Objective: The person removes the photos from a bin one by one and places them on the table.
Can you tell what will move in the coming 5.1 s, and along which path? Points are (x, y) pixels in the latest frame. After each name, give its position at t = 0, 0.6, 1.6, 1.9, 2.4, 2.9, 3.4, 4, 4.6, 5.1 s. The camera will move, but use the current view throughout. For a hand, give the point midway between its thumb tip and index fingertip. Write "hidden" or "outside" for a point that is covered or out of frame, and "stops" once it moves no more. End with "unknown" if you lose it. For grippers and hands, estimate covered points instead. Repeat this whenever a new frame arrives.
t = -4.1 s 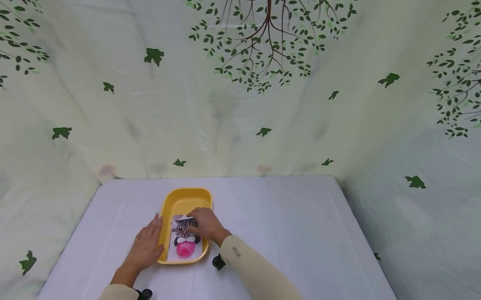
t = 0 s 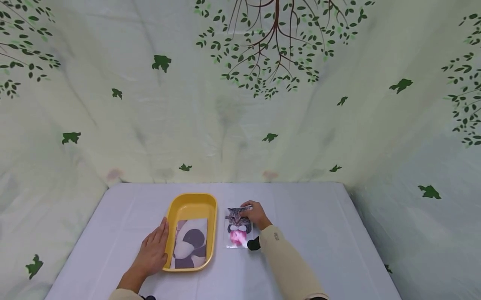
black and white panda photo: (190, 243) (190, 243) (190, 243) (190, 243) (189, 244) (188, 243) (186, 240) (200, 220) (262, 215) (269, 227)
right hand: (234, 211) (233, 209) (189, 218) (184, 223) (180, 230) (179, 224) (178, 222) (203, 198) (257, 193) (261, 207)

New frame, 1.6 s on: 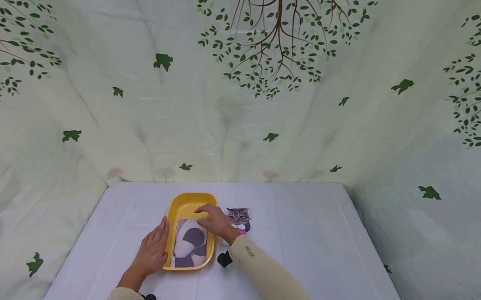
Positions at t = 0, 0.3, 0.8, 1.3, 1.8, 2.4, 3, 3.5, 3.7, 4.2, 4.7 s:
black and white panda photo: (189, 243) (189, 243) (189, 243) (189, 243) (187, 240) (201, 220) (263, 215) (269, 227) stops
right hand: (190, 217) (184, 222) (180, 229) (179, 223) (178, 222) (203, 197) (257, 192) (261, 206) (260, 208) (259, 201) (211, 207)

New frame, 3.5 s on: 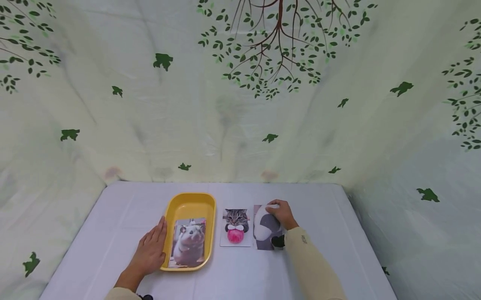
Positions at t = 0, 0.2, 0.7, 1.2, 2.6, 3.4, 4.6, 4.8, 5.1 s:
hamster photo: (189, 242) (189, 242) (189, 242) (189, 242) (187, 243) (187, 243) (282, 211) (293, 219) (301, 228)
right hand: (260, 207) (259, 209) (258, 202) (210, 208) (175, 228) (178, 223) (276, 191) (286, 199) (291, 208)

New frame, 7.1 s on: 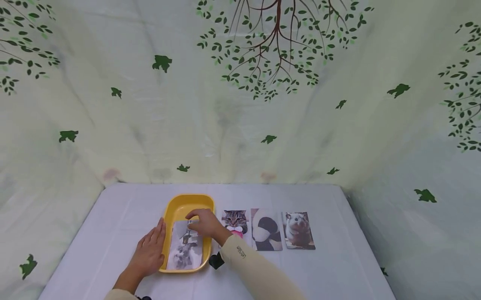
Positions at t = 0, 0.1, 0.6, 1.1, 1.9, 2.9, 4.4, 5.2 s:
pale gray kitten photo with pink accent: (186, 245) (186, 245) (185, 245) (186, 245) (186, 245) (185, 244) (183, 243) (232, 209)
right hand: (181, 223) (177, 226) (177, 228) (178, 229) (177, 225) (180, 220) (175, 225) (233, 187)

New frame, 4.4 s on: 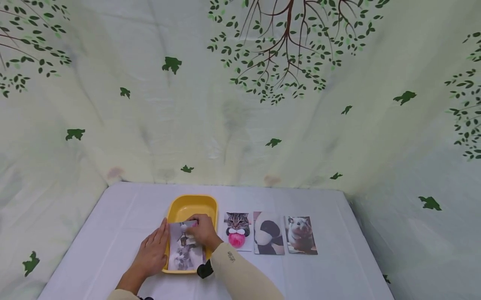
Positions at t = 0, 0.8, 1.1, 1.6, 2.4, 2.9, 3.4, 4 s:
pale gray kitten photo with pink accent: (186, 244) (237, 211) (284, 215) (332, 235) (332, 236) stops
right hand: (178, 226) (237, 189) (281, 194) (326, 214) (325, 218) (315, 211) (251, 206) (193, 218)

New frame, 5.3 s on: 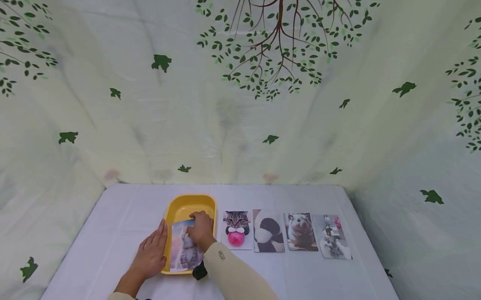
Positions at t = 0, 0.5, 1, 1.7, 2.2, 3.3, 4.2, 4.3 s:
kitten photo with pastel sky: (187, 245) (186, 244) (190, 234) (235, 236) (240, 274) (229, 284) stops
right hand: (182, 222) (178, 224) (189, 210) (237, 211) (239, 248) (225, 246) (176, 230) (177, 231)

